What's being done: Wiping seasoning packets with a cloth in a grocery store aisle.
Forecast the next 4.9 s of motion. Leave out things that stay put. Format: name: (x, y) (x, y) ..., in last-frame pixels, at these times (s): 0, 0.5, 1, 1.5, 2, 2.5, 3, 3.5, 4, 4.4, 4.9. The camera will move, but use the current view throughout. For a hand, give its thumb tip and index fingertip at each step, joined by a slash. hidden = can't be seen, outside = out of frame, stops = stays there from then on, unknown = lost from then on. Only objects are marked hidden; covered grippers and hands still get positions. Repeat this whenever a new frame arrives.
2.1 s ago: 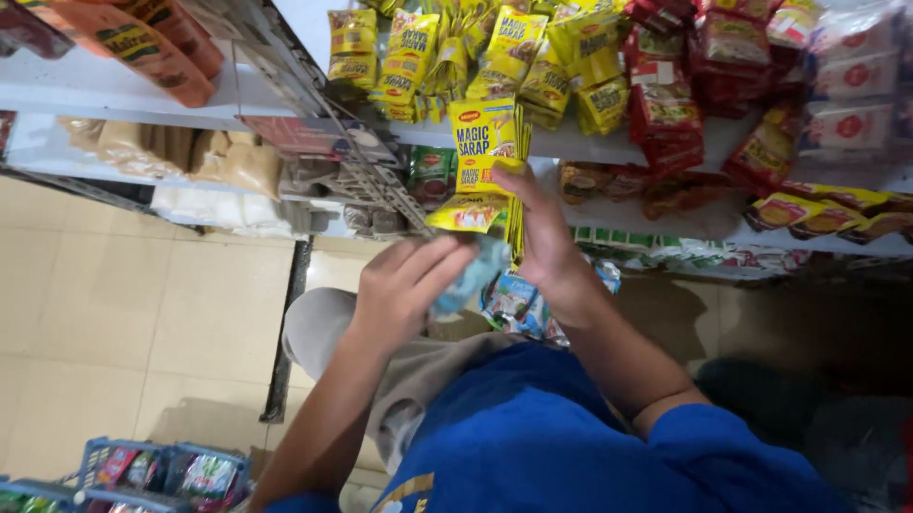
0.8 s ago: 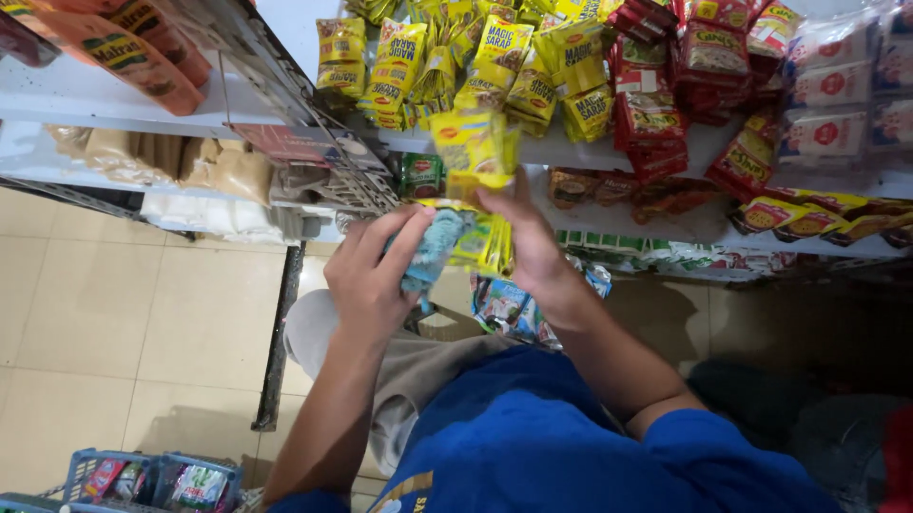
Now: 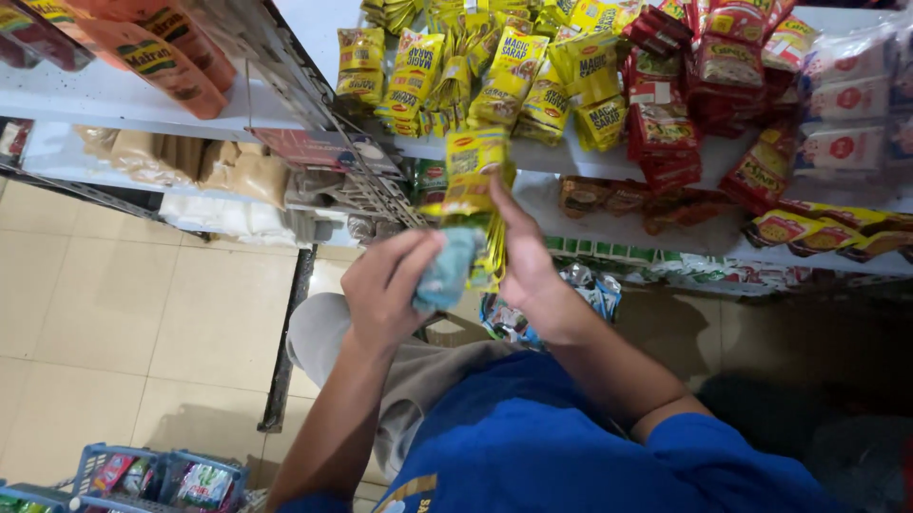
teal cleaning cloth: (448, 268) (480, 256) (452, 246) (476, 270) (455, 240) (483, 266) (473, 257) (482, 270) (398, 264) (292, 270) (272, 288)
bundle of yellow seasoning packets: (478, 204) (492, 196) (492, 197) (486, 172) (482, 184) (497, 166) (508, 167) (529, 169) (472, 163) (406, 194) (401, 208)
left hand: (442, 270)/(445, 235) (465, 250)/(474, 235) (440, 236)/(445, 229) (453, 299)/(474, 251) (432, 235)/(450, 209) (472, 298)/(477, 247) (458, 264)/(471, 229) (464, 264)/(492, 245) (379, 277)/(406, 243) (269, 273)/(307, 244) (245, 291)/(283, 270)
right hand: (502, 179)/(478, 185) (504, 185)/(507, 188) (517, 176)/(494, 181) (516, 150)/(484, 152) (504, 171)/(482, 163) (532, 154)/(499, 147) (543, 160)/(515, 152) (575, 156)/(527, 147) (504, 156)/(485, 136) (424, 201)/(424, 178) (409, 204)/(394, 190)

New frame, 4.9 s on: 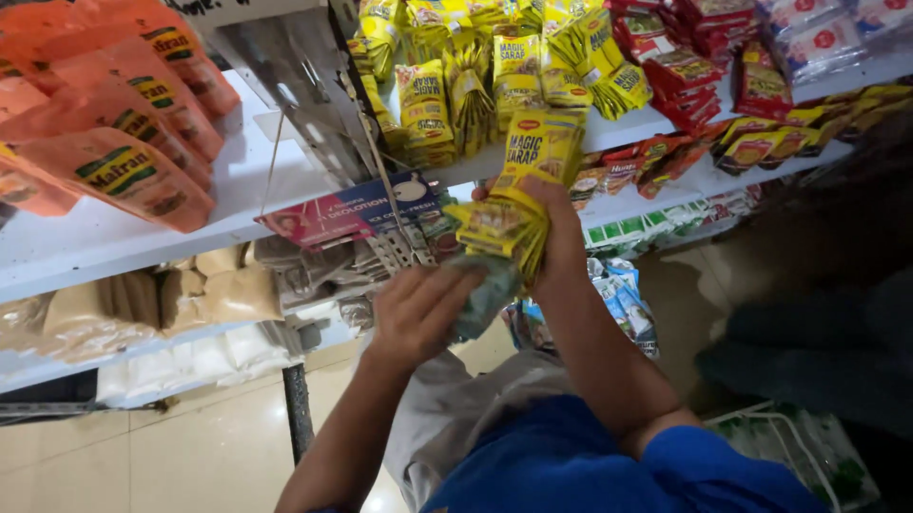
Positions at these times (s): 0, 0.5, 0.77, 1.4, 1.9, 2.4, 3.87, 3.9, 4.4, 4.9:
teal cleaning cloth: (482, 294) (472, 293) (467, 290) (467, 267) (616, 229) (673, 220) (723, 220) (721, 220) (646, 216) (615, 206)
bundle of yellow seasoning packets: (521, 194) (518, 202) (505, 206) (523, 210) (585, 163) (632, 151) (604, 158) (603, 158) (619, 156) (627, 159)
left hand: (462, 304)/(478, 275) (459, 295)/(478, 275) (449, 291)/(468, 271) (461, 265)/(471, 248) (603, 223)/(605, 225) (646, 205)/(651, 214) (737, 274)/(700, 199) (735, 282)/(698, 200) (632, 215)/(649, 181) (606, 208)/(607, 195)
right hand: (535, 183)/(503, 183) (541, 173)/(502, 181) (528, 182)/(496, 188) (531, 194)/(514, 190) (607, 150)/(574, 154) (654, 132)/(596, 145) (650, 105)/(607, 113) (648, 104)/(605, 112) (654, 104)/(608, 114) (663, 125)/(625, 134)

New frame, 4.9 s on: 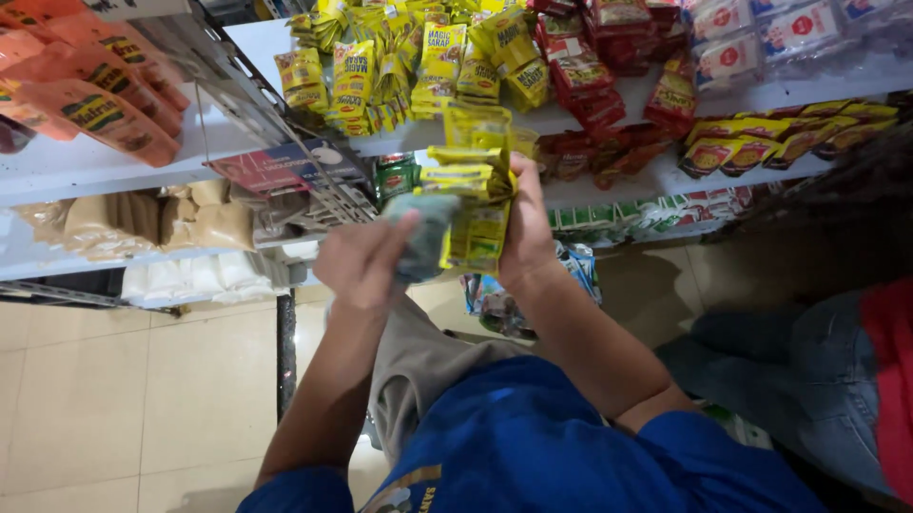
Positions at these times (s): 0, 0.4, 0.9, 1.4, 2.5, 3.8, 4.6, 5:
teal cleaning cloth: (421, 235) (470, 261) (470, 286) (377, 216) (418, 219) (375, 225) (413, 280) (438, 277)
bundle of yellow seasoning packets: (475, 185) (461, 173) (471, 174) (475, 183) (471, 220) (495, 246) (480, 272) (490, 248)
left hand: (410, 236)/(415, 224) (454, 282)/(461, 241) (458, 308)/(461, 261) (387, 229)/(382, 179) (410, 208)/(426, 186) (370, 212)/(388, 187) (420, 280)/(435, 240) (432, 285)/(447, 251)
right hand: (509, 157)/(478, 161) (501, 141)/(464, 145) (502, 146)/(468, 147) (481, 182)/(450, 164) (468, 233)/(443, 188) (498, 278)/(471, 189) (512, 302)/(449, 226) (509, 285)/(464, 203)

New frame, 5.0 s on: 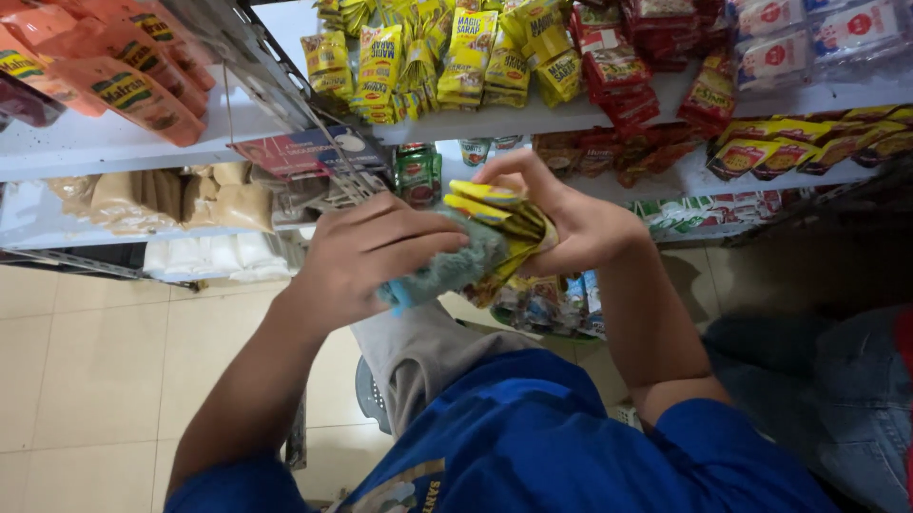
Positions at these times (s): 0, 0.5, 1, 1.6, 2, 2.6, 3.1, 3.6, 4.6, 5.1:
teal cleaning cloth: (449, 262) (436, 273) (412, 252) (398, 271) (421, 270) (415, 267) (398, 237) (404, 203) (392, 227) (402, 226)
bundle of yellow seasoning packets: (504, 235) (487, 257) (479, 258) (484, 261) (476, 267) (487, 253) (454, 160) (480, 36) outside outside
left hand: (443, 271)/(460, 237) (440, 268)/(455, 240) (416, 258)/(420, 225) (381, 250)/(427, 241) (407, 233)/(451, 239) (407, 255)/(433, 249) (426, 226)/(406, 206) (416, 205)/(404, 191) (402, 234)/(392, 222) (412, 234)/(402, 218)
right hand: (522, 275)/(480, 188) (505, 286)/(464, 205) (496, 287)/(459, 210) (503, 284)/(465, 203) (494, 286)/(439, 204) (516, 272)/(467, 188) (455, 149)/(450, 124) (500, 65)/(491, 30) outside outside

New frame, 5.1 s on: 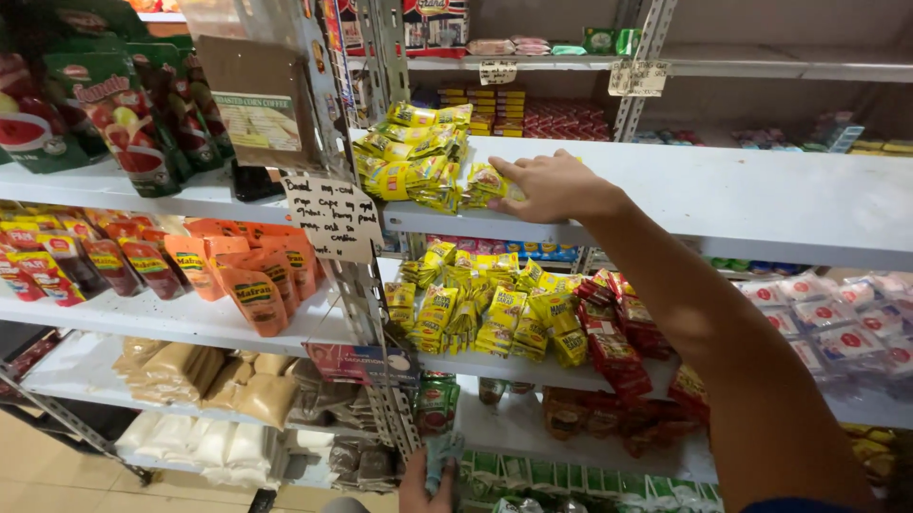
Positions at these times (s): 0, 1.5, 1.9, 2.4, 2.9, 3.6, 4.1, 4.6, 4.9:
teal cleaning cloth: (442, 456) (441, 487) (432, 481) (424, 479) outside outside outside (441, 503) (481, 440)
bundle of yellow seasoning packets: (496, 185) (514, 196) (557, 191) (511, 184) (493, 208) hidden hidden hidden hidden
bundle of yellow seasoning packets: (434, 315) (434, 315) (434, 315) (434, 315) (434, 315) (453, 333) (445, 318) (514, 348) (517, 391)
left hand: (450, 466)/(444, 448) (443, 490)/(436, 476) (433, 486)/(425, 475) (429, 485)/(422, 471) (400, 496)/(399, 487) outside outside (433, 470)/(427, 484) (476, 460)/(482, 427)
right hand: (488, 204)/(491, 157) (508, 166)/(540, 176) (546, 178)/(546, 169) (520, 206)/(497, 163) (500, 251)/(495, 252) (438, 320)/(464, 298) (431, 301)/(461, 274) (527, 323)/(506, 323) (535, 381)/(504, 373)

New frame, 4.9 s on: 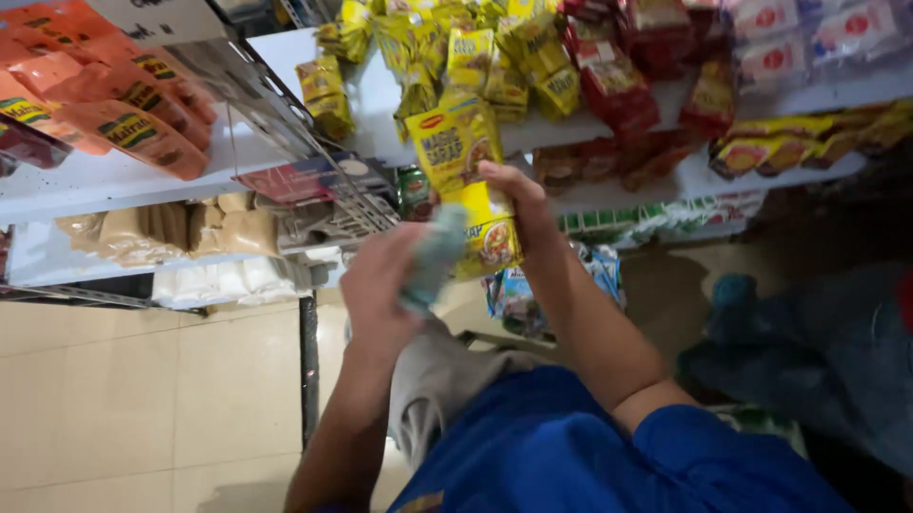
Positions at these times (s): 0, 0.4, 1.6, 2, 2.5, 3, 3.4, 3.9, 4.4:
teal cleaning cloth: (435, 256) (476, 313) (458, 259) (419, 204) (416, 317) (486, 313) (494, 367) (456, 295) (422, 251)
bundle of yellow seasoning packets: (468, 185) (471, 216) (481, 275) (474, 292) (506, 282) (507, 270) (498, 255) (498, 288) (492, 307)
left hand: (436, 277)/(431, 244) (460, 321)/(487, 292) (450, 270)/(470, 233) (408, 225)/(420, 183) (435, 324)/(446, 283) (443, 371)/(486, 282) (469, 412)/(501, 333) (442, 349)/(455, 265) (421, 249)/(428, 219)
right hand: (489, 166)/(450, 166) (473, 198)/(454, 198) (518, 207)/(448, 231) (500, 233)/(440, 246) (522, 238)/(463, 209) (514, 223)/(454, 217) (533, 208)/(465, 228) (517, 247)/(469, 239) (501, 279)/(459, 252)

